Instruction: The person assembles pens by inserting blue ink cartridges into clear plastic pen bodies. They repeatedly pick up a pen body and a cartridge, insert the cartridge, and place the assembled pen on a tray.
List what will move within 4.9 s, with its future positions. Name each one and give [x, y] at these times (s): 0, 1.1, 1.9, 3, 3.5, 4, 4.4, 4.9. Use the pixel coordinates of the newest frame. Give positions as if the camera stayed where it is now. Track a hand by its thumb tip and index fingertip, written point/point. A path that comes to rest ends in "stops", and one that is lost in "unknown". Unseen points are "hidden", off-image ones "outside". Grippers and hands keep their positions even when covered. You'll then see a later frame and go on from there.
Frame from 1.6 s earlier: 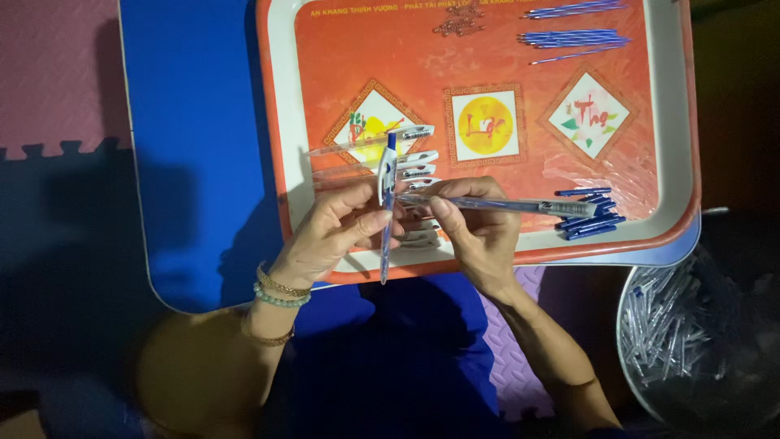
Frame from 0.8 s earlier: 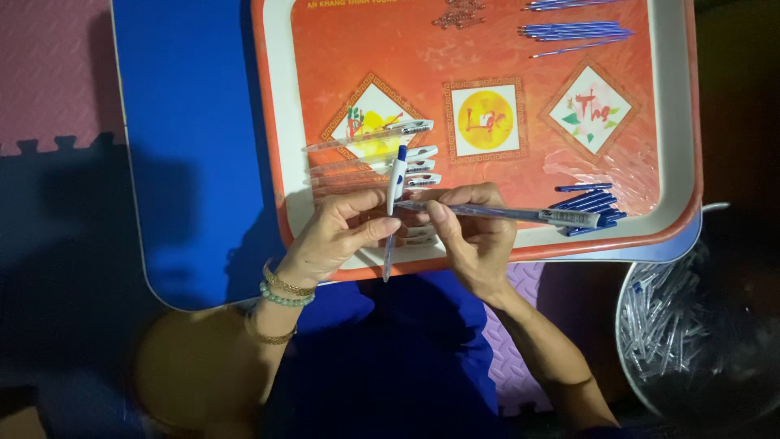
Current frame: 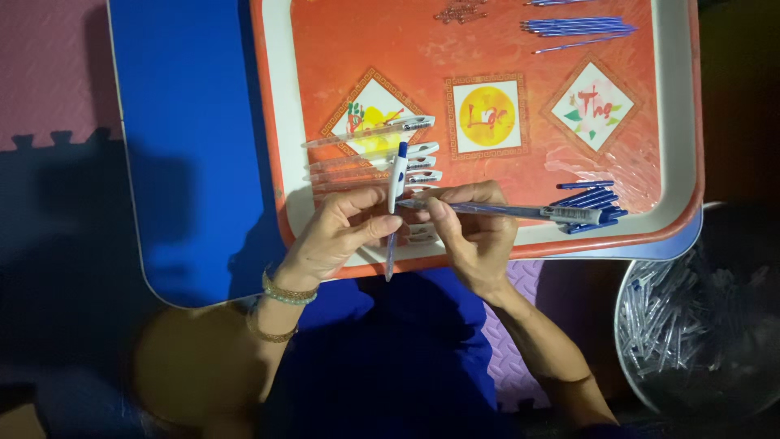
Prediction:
clear click pen with white clip and blue button: [500, 210] [537, 129] [555, 84] [594, 165] [580, 132] [589, 196] [495, 142] [619, 79]
clear pen body with white clip: [394, 212] [409, 228] [413, 272] [410, 271] [408, 273] [407, 270] [407, 272] [396, 263]
blue pen plunger: [402, 149] [433, 164] [486, 155] [581, 152] hidden hidden hidden hidden
thin blue ink cartridge: hidden hidden [449, 202] [440, 202] [438, 201] [435, 196] [438, 196] [500, 157]
left hand: [406, 219]/[413, 203] [418, 237]/[424, 213] [421, 282]/[438, 210] [416, 273]/[436, 204] [415, 274]/[436, 208] [416, 269]/[434, 201] [414, 274]/[432, 202] [412, 262]/[433, 203]
right hand: [427, 206]/[440, 199] [471, 158]/[451, 142] [523, 111]/[506, 119] [548, 191]/[532, 195] [590, 147]/[585, 118] [579, 197]/[569, 175] [471, 172]/[445, 165] [567, 98]/[553, 121]

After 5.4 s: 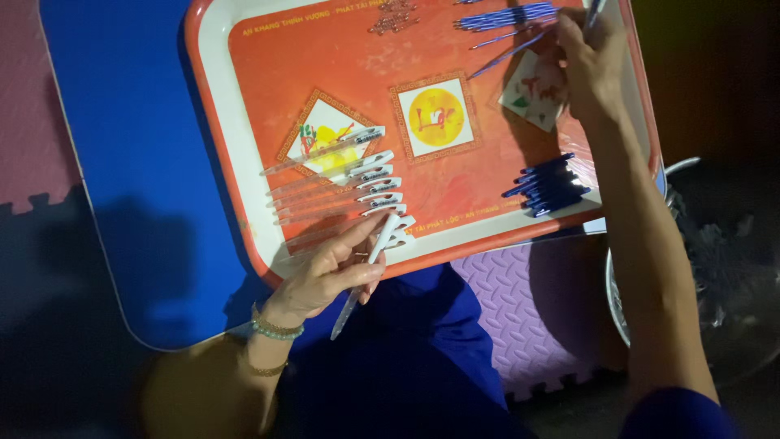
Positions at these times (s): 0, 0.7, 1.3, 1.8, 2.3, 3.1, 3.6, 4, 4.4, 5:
clear click pen with white clip and blue button: [595, 15] [428, 136] [447, 100] [403, 44] [398, 40] [680, 207] [646, 289] [634, 305] [628, 296] [703, 292]
clear pen body with white clip: [364, 276] [347, 171] [315, 162] [334, 175] [333, 157] stops
thin blue ink cartridge: [512, 52] [505, 36] stops
left hand: [381, 270]/[391, 211] [364, 169]/[370, 173] [315, 162]/[328, 144] [326, 168]/[332, 161] [334, 158]/[344, 142] [351, 178]/[350, 158] [347, 185]/[349, 161] [351, 183]/[354, 163] [366, 207]/[363, 176] [383, 227]/[371, 195]
right hand: [561, 18]/[560, 32] [409, 134]/[384, 150] [416, 119]/[415, 135] [398, 45]/[415, 53] [404, 40]/[397, 31] [621, 187]/[615, 187] [610, 267]/[600, 262] [594, 278]/[581, 276] [596, 276]/[583, 278] [676, 276]/[667, 288]

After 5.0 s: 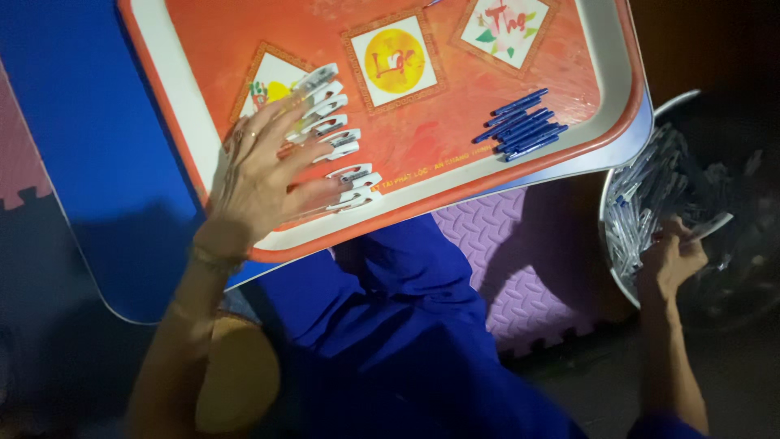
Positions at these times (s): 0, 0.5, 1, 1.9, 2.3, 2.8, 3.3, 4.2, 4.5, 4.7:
clear click pen with white clip and blue button: [701, 232] [668, 169] hidden hidden hidden [190, 72] [124, 168] [231, 171] [261, 165] [270, 175]
bunch of clear click pens: hidden hidden hidden [657, 169] [712, 174] [233, 149] [135, 189] [148, 182] [143, 175] [143, 175]
left hand: [342, 183]/[325, 149] [324, 186]/[303, 138] [245, 199]/[236, 176] [225, 197]/[221, 181] [200, 191]/[189, 175] [66, 197]/[77, 149] [61, 167]/[68, 135] [195, 177]/[186, 151] [127, 193]/[104, 174] [134, 203]/[99, 177]
right hand: [673, 218]/[664, 232] [640, 167]/[639, 182] [611, 172]/[639, 188] [627, 191]/[657, 187] [675, 200]/[717, 192] [254, 200]/[242, 143] [133, 217]/[140, 149] [214, 195]/[197, 168] [238, 192]/[228, 175] [249, 200]/[235, 178]

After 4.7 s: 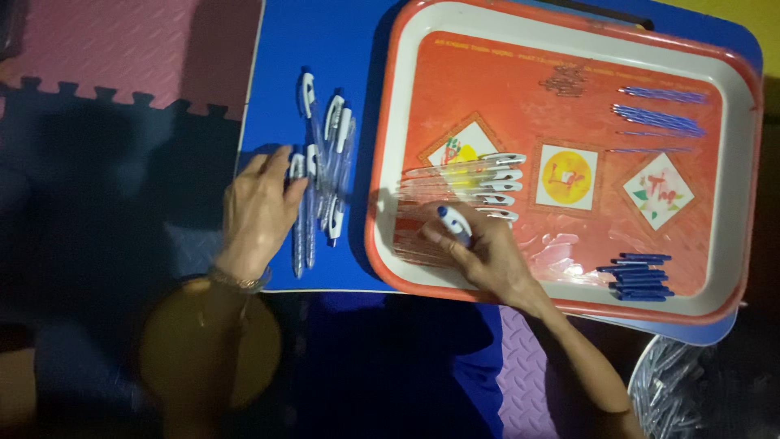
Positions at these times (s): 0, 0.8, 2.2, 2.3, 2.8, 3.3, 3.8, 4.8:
clear click pen with white clip and blue button: [458, 227] [489, 219] [551, 226] [545, 230] [537, 232] [537, 236] [534, 241] [529, 155]
clear pen body with white clip: [299, 213] [398, 248] [419, 226] [422, 227] [436, 219] [433, 221] [429, 216] [438, 258]
blue pen plunger: hidden [432, 197] [453, 166] [455, 168] [465, 162] [462, 165] [449, 160] [482, 216]
left hand: [302, 181]/[288, 147] [422, 224]/[433, 202] [425, 196]/[431, 211] [430, 197]/[436, 213] [441, 188]/[450, 211] [438, 198]/[438, 219] [432, 204]/[446, 196] [456, 239]/[482, 219]
right hand: [427, 237]/[425, 213] [452, 221]/[437, 191] [487, 219]/[489, 214] [478, 220]/[483, 213] [469, 221]/[486, 215] [469, 222]/[487, 218] [459, 220]/[475, 217] [492, 199]/[483, 210]

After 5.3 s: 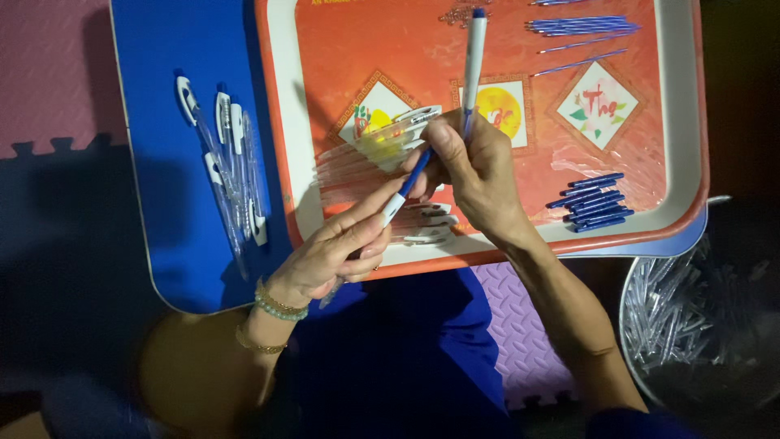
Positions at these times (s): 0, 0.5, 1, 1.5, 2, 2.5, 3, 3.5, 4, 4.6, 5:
clear click pen with white clip and blue button: [472, 79] [528, 63] [671, 77] [676, 128] [548, 94] [672, 38] [629, 67] [472, 152] [473, 152] [470, 157] [467, 158]
clear pen body with white clip: [363, 249] [367, 249] [357, 253] [362, 254] [365, 254] [364, 250] [379, 230] [352, 189] [351, 189] [364, 179] [358, 189]
blue pen plunger: [416, 172] [449, 153] [578, 140] hidden hidden hidden hidden hidden hidden hidden hidden
thin blue ink cartridge: hidden [417, 192] [415, 192] [422, 190] [449, 177] [563, 72] [581, 61] stops
left hand: [379, 220]/[405, 178] [392, 219]/[412, 191] [387, 228]/[409, 202] [395, 224]/[413, 197] [397, 224]/[418, 201] [394, 216]/[416, 190] [412, 223]/[417, 189] [445, 186]/[432, 182] [451, 182]/[427, 203] [469, 208]/[422, 189] [414, 175]/[406, 200]
right hand: [439, 132]/[425, 139] [484, 100]/[467, 124] [613, 107]/[603, 114] [637, 143]/[622, 154] [501, 131]/[486, 145] [630, 34]/[605, 59] [571, 88]/[540, 112] [432, 154]/[421, 181] [444, 165]/[414, 173] [441, 168]/[404, 174] [440, 168]/[415, 184]

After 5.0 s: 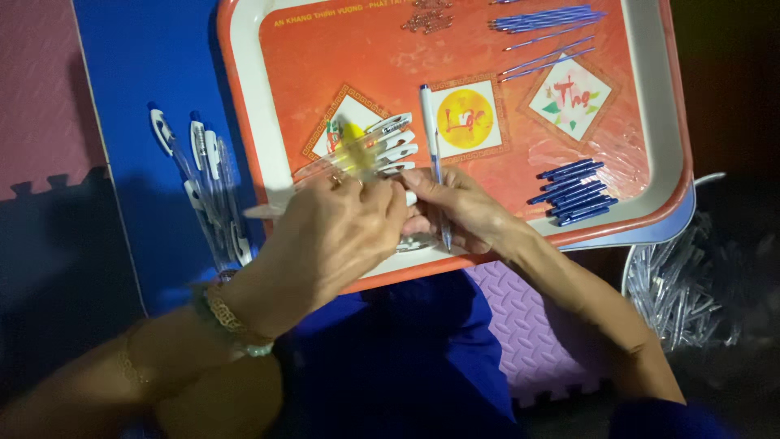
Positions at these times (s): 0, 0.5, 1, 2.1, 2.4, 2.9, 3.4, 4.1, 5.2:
clear click pen with white clip and blue button: [435, 165] [445, 168] [437, 29] [403, 208] [417, 203] [446, 189] [494, 167] [462, 171] [461, 175]
clear pen body with white clip: [329, 205] [309, 204] [357, 209] [343, 226] [355, 204] [355, 204] [355, 204] hidden hidden
clear click pen with white clip and blue button: [182, 163] [182, 163] [182, 163] [182, 163] [182, 163] [179, 159] [260, 174] [339, 199] [349, 207]
clear click pen with white clip and blue button: [208, 237] [208, 237] [208, 237] [208, 237] [208, 237] [182, 259] [134, 242] stops
left hand: [377, 188]/[370, 214] [362, 201]/[351, 203] [362, 218]/[371, 189] [374, 229]/[374, 213] [205, 180]/[198, 166] [176, 156]/[167, 144] [252, 171]/[267, 148] [338, 200]/[354, 181] [363, 214]/[365, 186]
right hand: [408, 177]/[387, 194] [411, 196]/[387, 191] [433, 41]/[441, 46] [391, 222]/[398, 215] [407, 221]/[418, 219] [430, 205]/[436, 202] [436, 165]/[432, 178] [384, 184]/[403, 173] [377, 192]/[396, 183]

